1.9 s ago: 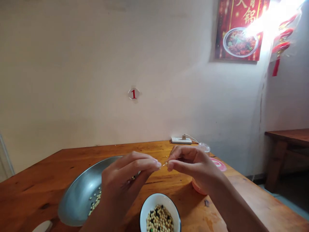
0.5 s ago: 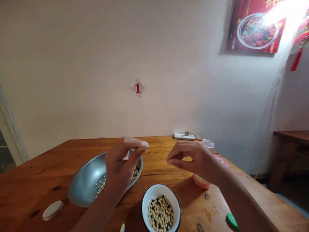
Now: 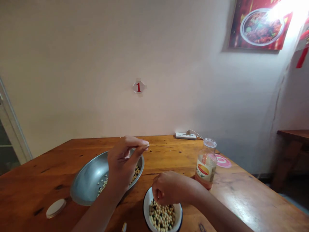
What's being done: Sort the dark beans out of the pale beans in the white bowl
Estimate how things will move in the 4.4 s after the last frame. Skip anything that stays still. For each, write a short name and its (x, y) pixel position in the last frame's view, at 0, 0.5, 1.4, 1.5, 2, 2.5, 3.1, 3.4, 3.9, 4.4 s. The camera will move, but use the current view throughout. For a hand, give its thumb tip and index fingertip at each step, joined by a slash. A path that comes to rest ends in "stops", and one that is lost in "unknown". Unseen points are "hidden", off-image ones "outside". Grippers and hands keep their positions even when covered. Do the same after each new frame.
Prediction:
left hand: (145, 145)/(146, 146) (152, 151)/(153, 151) (166, 166)/(158, 165) (167, 167)/(158, 165) (170, 172)/(155, 168) (171, 169)/(154, 168) (169, 166)/(154, 168) (166, 165)/(154, 167) (165, 162)/(156, 168) (162, 159)/(158, 163)
right hand: (160, 199)/(156, 203) (167, 150)/(162, 147) (173, 159)/(173, 158) (172, 161)/(171, 160) (170, 164)/(170, 161) (167, 165)/(168, 162) (168, 163)/(169, 161) (169, 163)/(168, 160) (170, 160)/(169, 160) (166, 160)/(165, 162)

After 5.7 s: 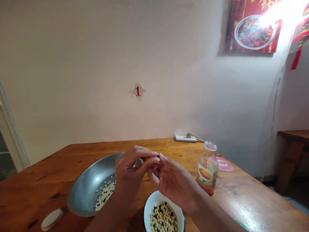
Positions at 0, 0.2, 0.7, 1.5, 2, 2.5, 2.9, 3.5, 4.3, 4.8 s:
left hand: (157, 157)/(157, 156) (155, 155)/(156, 156) (155, 155)/(155, 155) (158, 155)/(157, 158) (143, 144)/(139, 146) (146, 144)/(144, 147) (150, 147)/(146, 147) (149, 149)/(148, 150) (157, 199)/(156, 203) (156, 210)/(155, 215)
right hand: (160, 155)/(158, 157) (159, 154)/(157, 156) (158, 154)/(155, 154) (162, 157)/(162, 157) (163, 172)/(162, 171) outside/(161, 207) unknown

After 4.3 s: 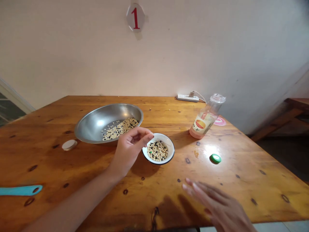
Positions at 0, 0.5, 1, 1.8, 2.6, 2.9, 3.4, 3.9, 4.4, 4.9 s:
left hand: (153, 135)/(152, 138) (151, 143)/(150, 146) (147, 140)/(150, 144) (150, 144)/(156, 150) (150, 145)/(157, 150) (150, 145)/(158, 150) (152, 149)/(159, 152) (155, 149)/(155, 152) (148, 141)/(148, 144) (142, 135)/(139, 139)
right hand: (203, 205)/(190, 186) (159, 145)/(151, 141) (158, 151)/(164, 161) (154, 162)/(158, 173) (155, 164)/(158, 173) (155, 163)/(159, 174) (155, 163)/(158, 172) (159, 152)/(164, 162) (175, 136)/(168, 135) (178, 132)/(179, 136)

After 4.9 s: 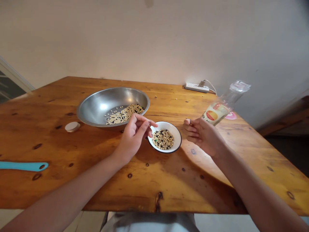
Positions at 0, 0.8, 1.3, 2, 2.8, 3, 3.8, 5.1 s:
thin wire-like strand: hidden hidden hidden (171, 153) (171, 169) (170, 168) (166, 129) (167, 129)
left hand: (150, 121)/(146, 126) (160, 132)/(157, 118) (162, 133)/(147, 125) (178, 156)/(158, 141) (179, 156)/(161, 141) (178, 155)/(160, 141) (154, 125)/(145, 125) (155, 127)/(148, 125)
right hand: (188, 122)/(188, 125) (187, 118)/(180, 127) (179, 127)/(179, 122) (170, 145)/(171, 142) (168, 148)/(168, 146) (169, 149)/(169, 146) (178, 128)/(179, 125) (178, 131)/(180, 130)

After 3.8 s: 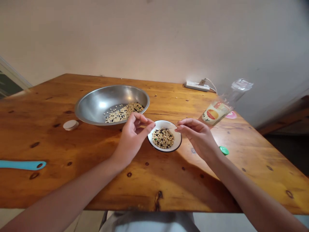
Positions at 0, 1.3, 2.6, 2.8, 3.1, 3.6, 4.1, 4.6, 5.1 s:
small handful of beans: hidden hidden hidden hidden hidden hidden (130, 114) (119, 96) (117, 86)
left hand: (154, 124)/(145, 123) (155, 126)/(148, 124) (163, 144)/(168, 144) (161, 146)/(170, 142) (135, 101)/(139, 100) (129, 114)/(132, 118) (133, 108)/(134, 111) (122, 89)/(118, 86) (115, 82)/(111, 75)
right hand: (179, 127)/(180, 124) (178, 129)/(180, 129) (169, 140)/(168, 142) (174, 134)/(174, 137) (175, 131)/(175, 137) (174, 131)/(174, 137) (175, 130)/(175, 138) stops

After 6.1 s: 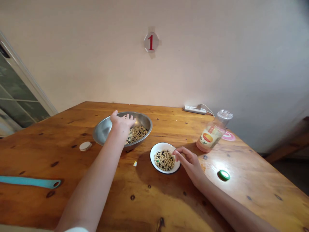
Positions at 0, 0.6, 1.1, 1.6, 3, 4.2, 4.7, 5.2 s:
small handful of beans: (127, 117) (134, 125) (142, 133) (158, 151) (161, 156) (161, 157) (163, 155) hidden
left hand: (119, 111)/(124, 113) (124, 113)/(124, 115) (138, 120)/(146, 122) (154, 134)/(163, 138) (157, 138)/(170, 144) (166, 149)/(173, 145) (165, 150)/(172, 146) (157, 146)/(162, 140)
right hand: (175, 152)/(174, 156) (175, 151)/(174, 155) (176, 150)/(173, 154) (175, 154)/(176, 158) (171, 158)/(171, 160) (171, 153)/(171, 155) (169, 155)/(166, 151) (173, 151)/(173, 151)

